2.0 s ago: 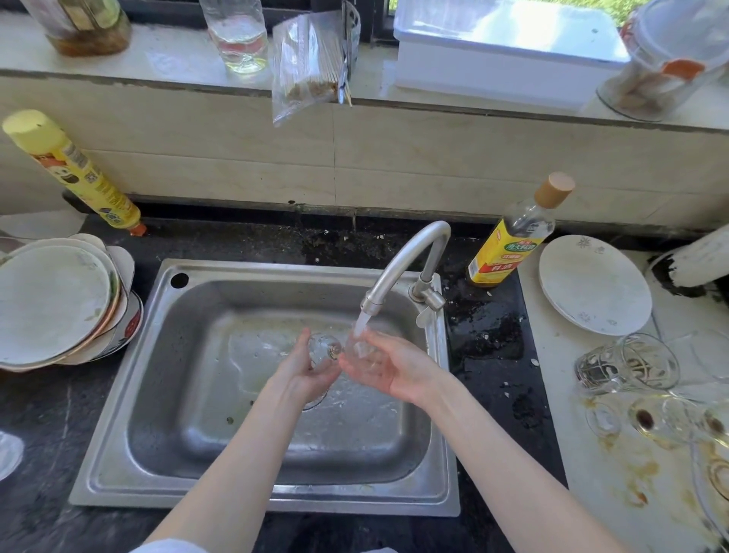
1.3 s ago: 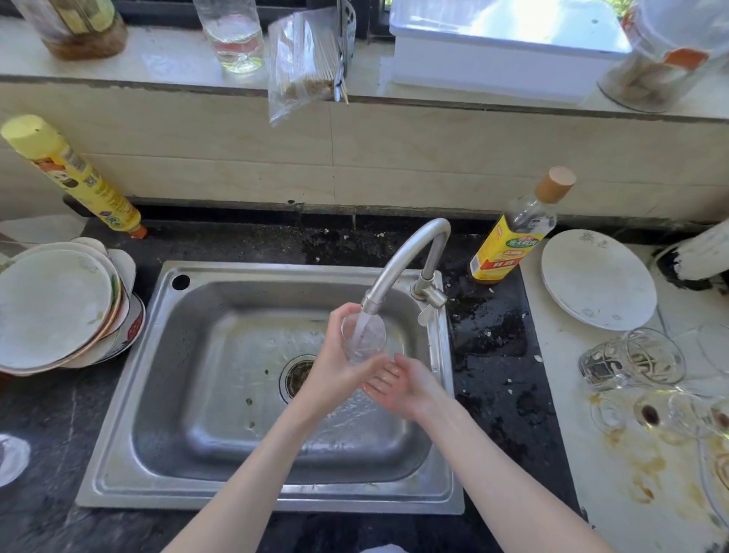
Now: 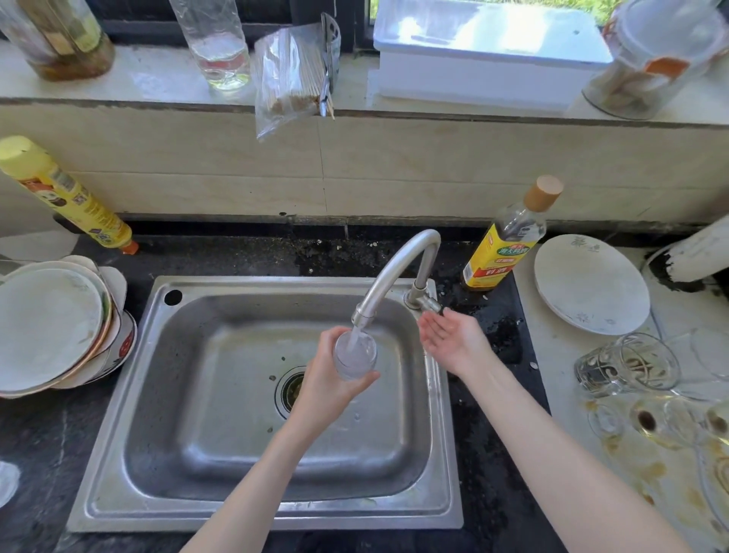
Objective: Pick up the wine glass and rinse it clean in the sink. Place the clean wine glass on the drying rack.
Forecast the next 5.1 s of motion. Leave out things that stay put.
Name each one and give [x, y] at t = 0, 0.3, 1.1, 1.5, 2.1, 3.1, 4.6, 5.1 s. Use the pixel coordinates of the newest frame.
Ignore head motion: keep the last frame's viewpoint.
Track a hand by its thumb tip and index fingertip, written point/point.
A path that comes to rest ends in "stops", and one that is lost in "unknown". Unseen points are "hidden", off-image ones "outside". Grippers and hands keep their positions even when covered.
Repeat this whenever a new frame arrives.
small clear wine glass: [354, 355] [358, 354] [364, 375] [373, 417] [438, 535] hidden hidden hidden
left hand: [377, 374]/[355, 336] [381, 371]/[359, 332] [371, 386]/[343, 351] [380, 435]/[356, 399] [378, 506]/[383, 441] unknown
right hand: [435, 309]/[420, 312] [450, 302]/[429, 304] [399, 329]/[391, 336] [369, 383]/[368, 376] [424, 483]/[425, 478] unknown

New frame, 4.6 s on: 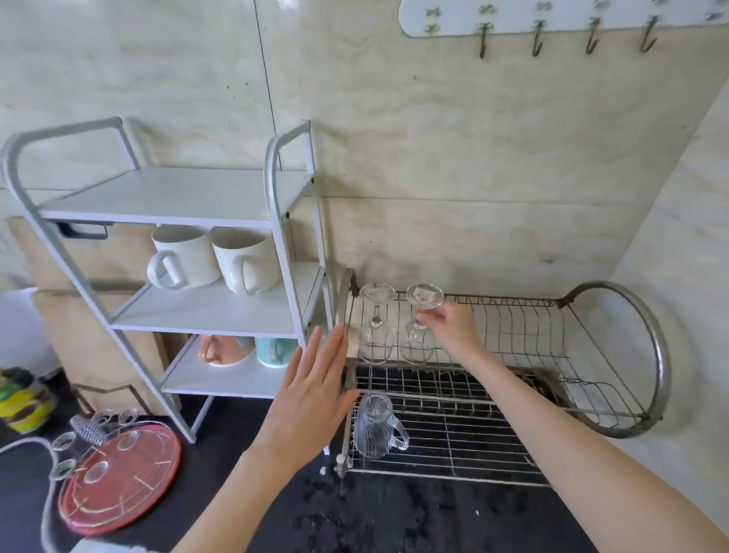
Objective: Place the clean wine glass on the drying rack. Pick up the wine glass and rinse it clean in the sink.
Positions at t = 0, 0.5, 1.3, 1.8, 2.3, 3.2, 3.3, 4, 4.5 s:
small clear wine glass: [419, 331] [422, 333] [391, 406] hidden hidden hidden hidden hidden hidden
left hand: [356, 387]/[339, 345] [355, 387]/[339, 347] outside unknown
right hand: [418, 314]/[417, 309] [418, 318]/[417, 311] outside outside outside outside outside unknown

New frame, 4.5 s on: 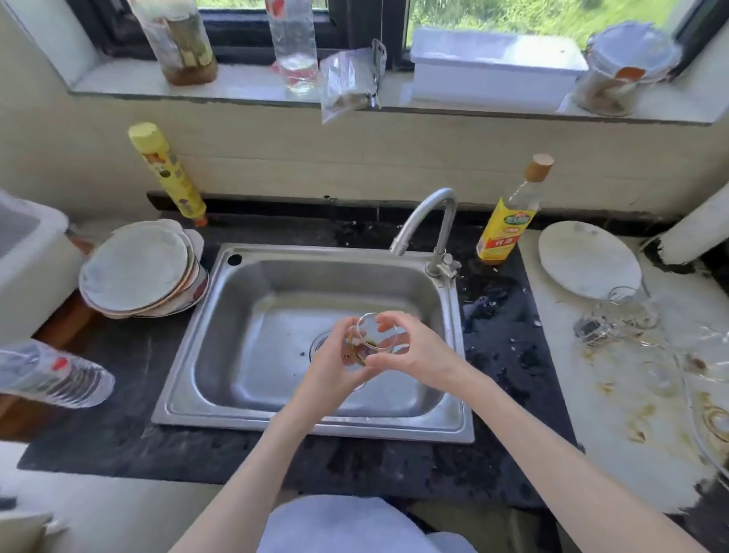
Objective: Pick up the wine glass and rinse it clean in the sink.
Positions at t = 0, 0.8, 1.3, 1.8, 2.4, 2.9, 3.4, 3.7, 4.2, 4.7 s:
small clear wine glass: [364, 341] [367, 317] [366, 326] [364, 336] [372, 338] [378, 313] [377, 329] [388, 343] [381, 319] [385, 311]
left hand: [385, 363]/[371, 328] [379, 323]/[364, 296] [383, 326]/[366, 301] [384, 329]/[366, 323] [388, 318]/[373, 325] [393, 315]/[379, 290] [393, 313]/[380, 316] [377, 321]/[378, 345] [369, 300]/[368, 305] [378, 301]/[376, 283]
right hand: [362, 357]/[371, 315] [450, 266]/[452, 258] [438, 342]/[439, 322] [418, 314]/[423, 297] [392, 318]/[384, 326] [397, 300]/[387, 302] [390, 300]/[384, 318] [394, 312]/[389, 335] [383, 299]/[375, 301] [396, 296]/[375, 298]

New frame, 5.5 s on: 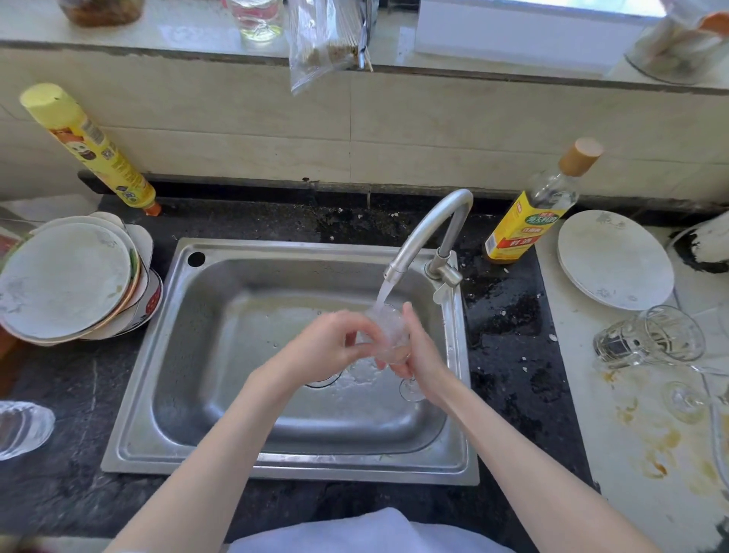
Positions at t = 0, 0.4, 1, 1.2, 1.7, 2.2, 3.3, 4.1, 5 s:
small clear wine glass: [388, 335] [391, 335] [389, 341] [386, 342] [388, 339] [375, 350] [381, 349] [360, 341] [369, 320]
left hand: [383, 350]/[386, 348] [386, 346]/[382, 343] [379, 365]/[386, 366] [378, 357]/[376, 354] [377, 355]/[382, 348] [370, 368]/[374, 364] [370, 351]/[369, 352] [363, 296]/[361, 302] [377, 301]/[386, 300]
right hand: [403, 302]/[374, 347] [384, 302]/[368, 316] [388, 297]/[354, 352] [376, 313]/[366, 325] [387, 303]/[364, 328] [381, 316]/[360, 332] [396, 314]/[351, 335] [366, 324]/[345, 346] [379, 339]/[378, 355]

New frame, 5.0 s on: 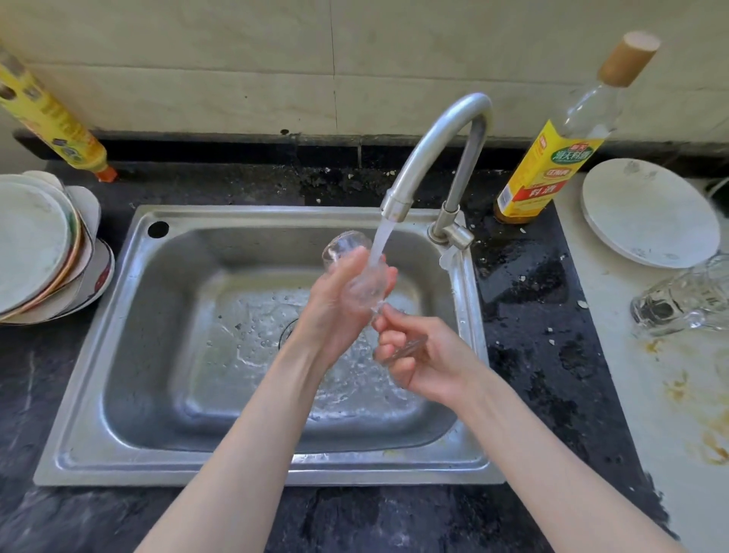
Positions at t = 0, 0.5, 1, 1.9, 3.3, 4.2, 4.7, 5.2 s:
small clear wine glass: [362, 279] [352, 277] [338, 241] [344, 301] [284, 253] [370, 294] [314, 299] [350, 291]
left hand: [371, 251]/[384, 260] [350, 242]/[359, 254] [337, 205]/[343, 216] [321, 260]/[343, 288] [268, 225]/[283, 238] [398, 312]/[377, 258] [344, 309]/[316, 257] [381, 307]/[357, 250]
right hand: [376, 303]/[376, 323] [372, 307]/[365, 320] [359, 281]/[361, 299] [374, 278]/[356, 282] [362, 319]/[372, 316] [380, 326]/[381, 324] [359, 313]/[352, 313] [440, 270]/[429, 269]

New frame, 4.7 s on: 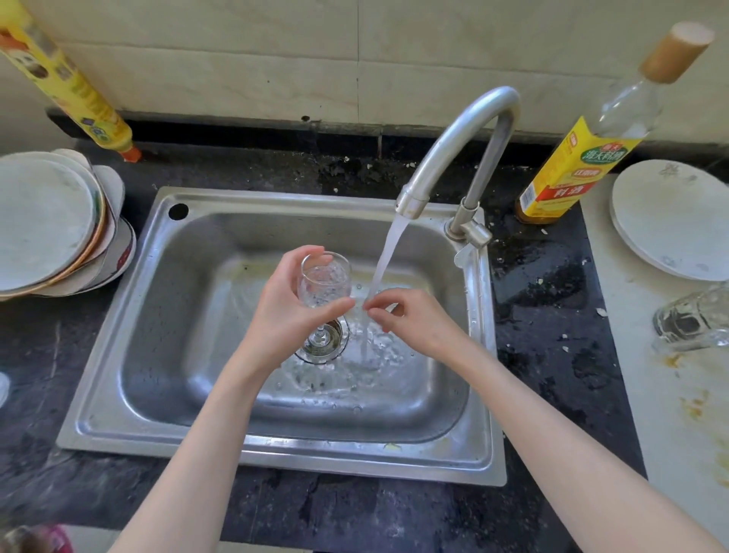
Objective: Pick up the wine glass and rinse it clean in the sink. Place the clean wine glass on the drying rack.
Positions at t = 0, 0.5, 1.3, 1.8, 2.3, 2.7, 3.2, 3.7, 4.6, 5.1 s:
small clear wine glass: [325, 291] [361, 286] [372, 283] [410, 313] [405, 299] [425, 276] outside hidden hidden hidden
left hand: [354, 303]/[328, 249] [391, 304]/[370, 245] [406, 297]/[374, 239] [442, 345]/[417, 276] [415, 331]/[375, 279] [419, 335]/[386, 282] outside/[596, 485] unknown
right hand: [369, 307]/[362, 306] [454, 268]/[443, 266] [472, 255]/[453, 261] [397, 352]/[403, 353] [440, 251]/[434, 262] [432, 251]/[425, 266] outside unknown

